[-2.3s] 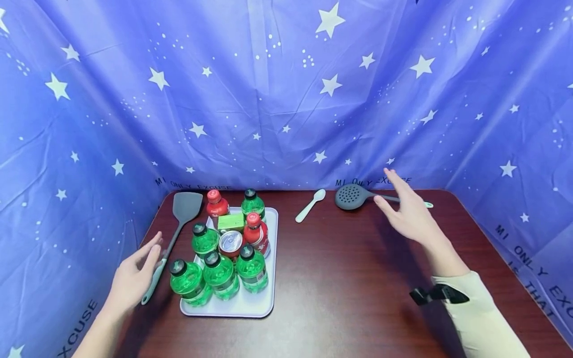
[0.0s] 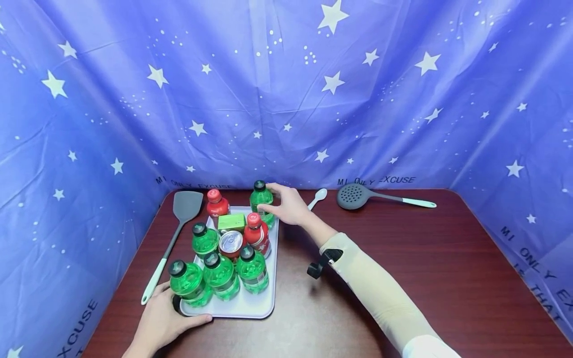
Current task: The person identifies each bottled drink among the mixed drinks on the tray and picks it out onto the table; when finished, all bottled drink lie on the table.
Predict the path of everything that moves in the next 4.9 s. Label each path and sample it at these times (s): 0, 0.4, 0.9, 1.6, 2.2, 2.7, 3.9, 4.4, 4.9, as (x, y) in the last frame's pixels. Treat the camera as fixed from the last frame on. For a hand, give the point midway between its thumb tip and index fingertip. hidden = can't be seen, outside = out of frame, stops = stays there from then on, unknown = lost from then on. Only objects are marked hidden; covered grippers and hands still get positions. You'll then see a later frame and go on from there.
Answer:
green soda bottle with black cap: (262, 199) (283, 193) (313, 197) (329, 203) stops
right hand: (264, 197) (284, 185) (315, 190) (334, 196) (337, 199) (333, 190) (264, 207) (257, 224) (256, 233)

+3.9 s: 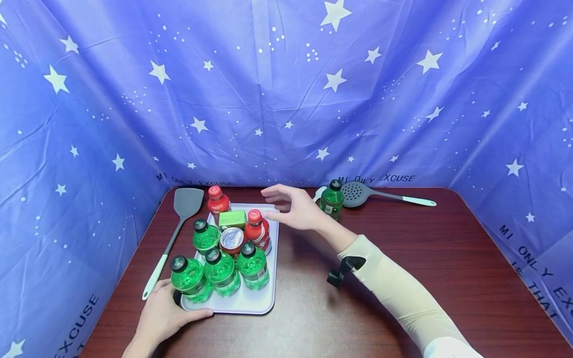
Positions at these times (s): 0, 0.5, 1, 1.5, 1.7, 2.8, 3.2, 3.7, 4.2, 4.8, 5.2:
red cola bottle with red cap: (257, 230) (257, 230) (258, 229) (275, 216) (290, 207) (366, 189) (373, 191) (372, 196) (366, 202) stops
right hand: (265, 204) (258, 221) (257, 230) (273, 213) (290, 203) (373, 182) (380, 184) (379, 189) (373, 195) (369, 196) (373, 180)

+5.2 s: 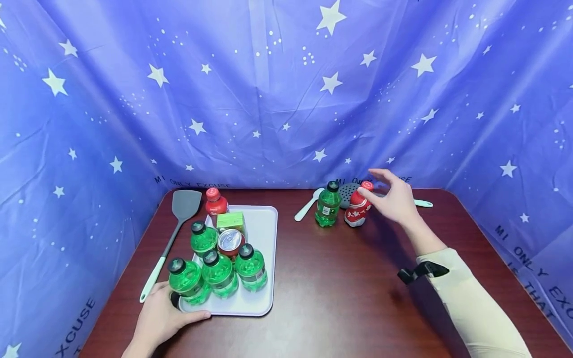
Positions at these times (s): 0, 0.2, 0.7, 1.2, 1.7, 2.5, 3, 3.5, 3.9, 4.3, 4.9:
green soda bottle with black cap: (251, 268) (251, 268) (251, 268) (251, 268) (250, 267) (270, 254) (301, 246) (343, 232) (370, 230) (394, 221) (399, 211)
right hand: (369, 181) (365, 172) (298, 218) (263, 252) (246, 264) (268, 254) (301, 242) (346, 228) (374, 226) (400, 215) (406, 203)

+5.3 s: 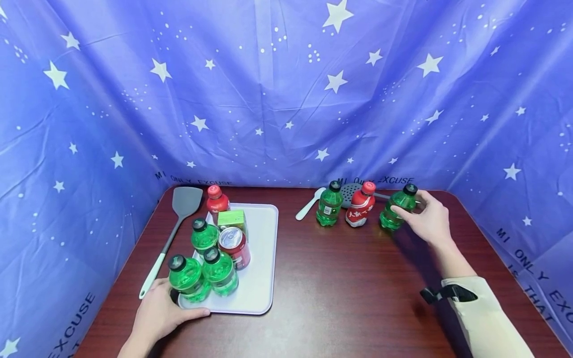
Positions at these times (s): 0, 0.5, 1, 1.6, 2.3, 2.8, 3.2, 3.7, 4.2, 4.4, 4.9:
right hand: (407, 201) (400, 198) (400, 191) (391, 155) (305, 180) (236, 221) (214, 248) (207, 265) (209, 271) (209, 278) (218, 284)

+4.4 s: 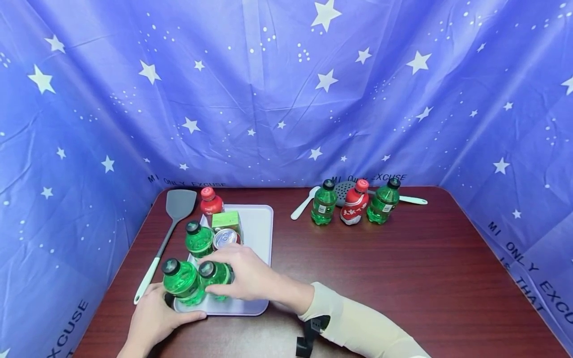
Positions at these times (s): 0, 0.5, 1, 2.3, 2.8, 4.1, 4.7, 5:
green soda bottle with black cap: (216, 278) (218, 278) (246, 257) (369, 211) (405, 203) (418, 202) stops
right hand: (203, 281) (213, 286) (242, 259) (373, 208) (409, 196) (426, 193) (425, 196) (429, 187)

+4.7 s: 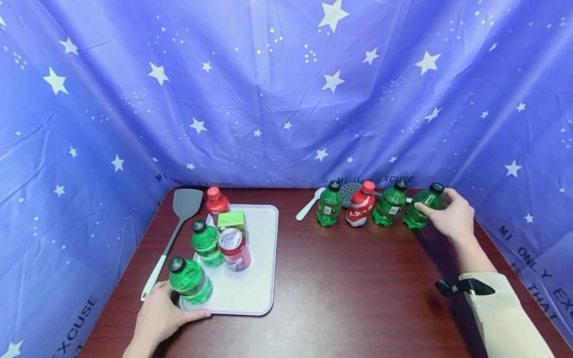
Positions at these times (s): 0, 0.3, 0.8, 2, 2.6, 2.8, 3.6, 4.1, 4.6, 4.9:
red cola bottle with red cap: (218, 204) (218, 204) (218, 204) (218, 204) (218, 204) (218, 204) (217, 203) (218, 202) (231, 179) (250, 174)
right hand: (433, 198) (438, 190) (428, 160) (295, 153) (249, 173) (236, 181) (215, 203) (216, 200) (228, 173) (248, 166)

